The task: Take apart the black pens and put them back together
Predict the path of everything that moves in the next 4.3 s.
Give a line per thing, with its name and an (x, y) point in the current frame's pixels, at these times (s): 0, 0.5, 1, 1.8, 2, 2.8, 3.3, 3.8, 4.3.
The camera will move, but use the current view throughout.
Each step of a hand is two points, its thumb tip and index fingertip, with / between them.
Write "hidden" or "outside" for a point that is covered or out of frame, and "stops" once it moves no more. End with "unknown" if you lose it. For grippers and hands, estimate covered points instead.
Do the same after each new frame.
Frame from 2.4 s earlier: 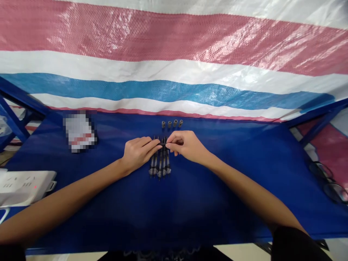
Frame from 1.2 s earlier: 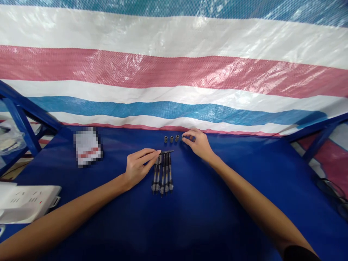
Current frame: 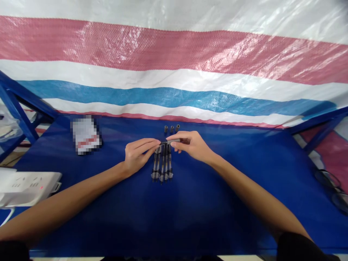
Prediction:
gray pen grip cap: (174, 141) (171, 140) (171, 142) (167, 145) (168, 144) (173, 145) (172, 149) stops
right hand: (171, 143)/(166, 140) (176, 136)/(169, 138) (176, 139)/(169, 139) (172, 144)/(165, 143) (172, 144)/(164, 142) (173, 144)/(169, 146) (168, 149)/(166, 150) (165, 149)/(164, 148) (169, 150)/(167, 151)

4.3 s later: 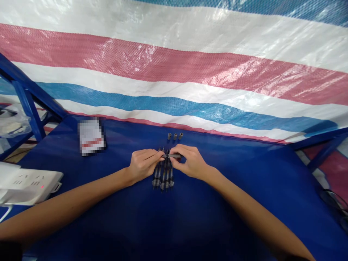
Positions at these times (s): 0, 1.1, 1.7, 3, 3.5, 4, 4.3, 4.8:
black pen: (164, 156) (166, 159) (165, 153) (150, 172) stops
black pen: (167, 170) (167, 170) (167, 170) (169, 154) (166, 148) (164, 148) stops
gray pen grip cap: (181, 136) (181, 136) (181, 136) (181, 136) (181, 136) (184, 139) (182, 144) (185, 143)
left hand: (162, 158)/(166, 155) (161, 158)/(166, 157) (165, 155)/(163, 151) (167, 157)/(167, 154) (162, 152)/(166, 148) (161, 150)/(165, 146) (161, 152)/(166, 148) (160, 150)/(163, 148)
right hand: (172, 157)/(170, 157) (175, 159)/(177, 163) (174, 150)/(174, 153) (178, 147)/(179, 147) (186, 136)/(185, 134) (185, 136)/(181, 135) (179, 144)/(178, 142) (182, 144)/(181, 144)

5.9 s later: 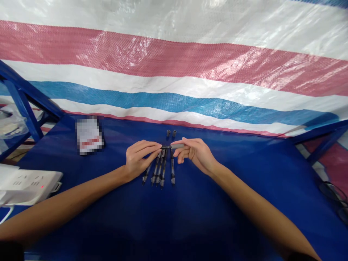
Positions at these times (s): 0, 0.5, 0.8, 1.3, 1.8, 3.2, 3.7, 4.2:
gray pen grip cap: (177, 146) (171, 149) (171, 149) (180, 149) (177, 154) (173, 150) (173, 153) (173, 150)
right hand: (181, 139)/(172, 146) (175, 145)/(167, 148) (173, 149)/(168, 150) (178, 150)/(175, 149) (175, 156)/(172, 154) (171, 152)/(169, 151) (170, 156)/(169, 157) (171, 152)/(172, 154)

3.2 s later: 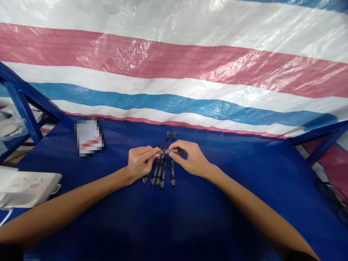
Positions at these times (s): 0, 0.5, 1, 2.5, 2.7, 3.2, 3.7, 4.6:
black pen: (145, 178) (145, 178) (145, 178) (159, 170) (159, 172) (154, 171) (151, 172) (159, 169)
black pen: (156, 170) (156, 170) (156, 170) (163, 170) stops
black pen: (159, 169) (159, 169) (159, 169) (167, 169) stops
black pen: (163, 170) (163, 170) (163, 170) (170, 168) stops
black pen: (163, 152) (164, 154) (164, 152) (174, 171) stops
black pen: (172, 168) (172, 168) (172, 168) (183, 171) (184, 173) (185, 161) (185, 153) (173, 147)
left hand: (158, 153)/(161, 152) (159, 156)/(163, 155) (159, 154)/(163, 151) (160, 160)/(164, 156) (160, 161)/(165, 156) (165, 155)/(169, 152) (160, 151)/(163, 150) (164, 156)/(165, 152)
right hand: (171, 153)/(169, 152) (170, 157)/(169, 158) (171, 153)/(173, 155) (178, 155)/(173, 148) (179, 152)/(172, 145) (178, 148)/(175, 150) (183, 149)/(181, 141) (176, 148)/(173, 143)

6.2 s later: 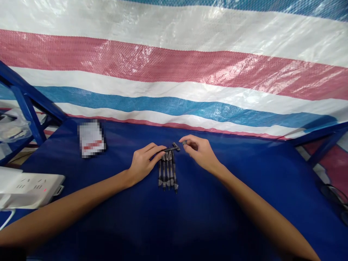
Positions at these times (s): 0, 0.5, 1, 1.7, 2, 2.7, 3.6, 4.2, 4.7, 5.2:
gray pen grip cap: (185, 143) (180, 154) (183, 149) (181, 141) (180, 142) hidden hidden (175, 153) (178, 153) (182, 151)
gray pen grip cap: (176, 146) (176, 146) (176, 146) (176, 137) (177, 136) (177, 140) stops
right hand: (185, 145)/(180, 144) (177, 152)/(176, 156) (184, 143)/(181, 146) (179, 139)/(177, 140) (180, 138)/(177, 140) (179, 139)/(176, 141) (189, 136)/(181, 136) (176, 150)/(178, 161) (179, 151)/(179, 158) unknown

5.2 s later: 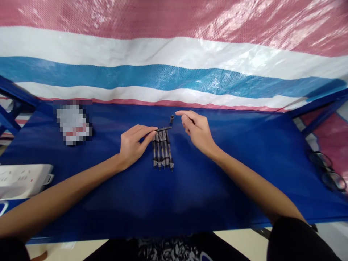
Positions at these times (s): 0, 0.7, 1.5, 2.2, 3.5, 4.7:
gray pen grip cap: (173, 128) (179, 124) (170, 128) (169, 130) (170, 129) (180, 116)

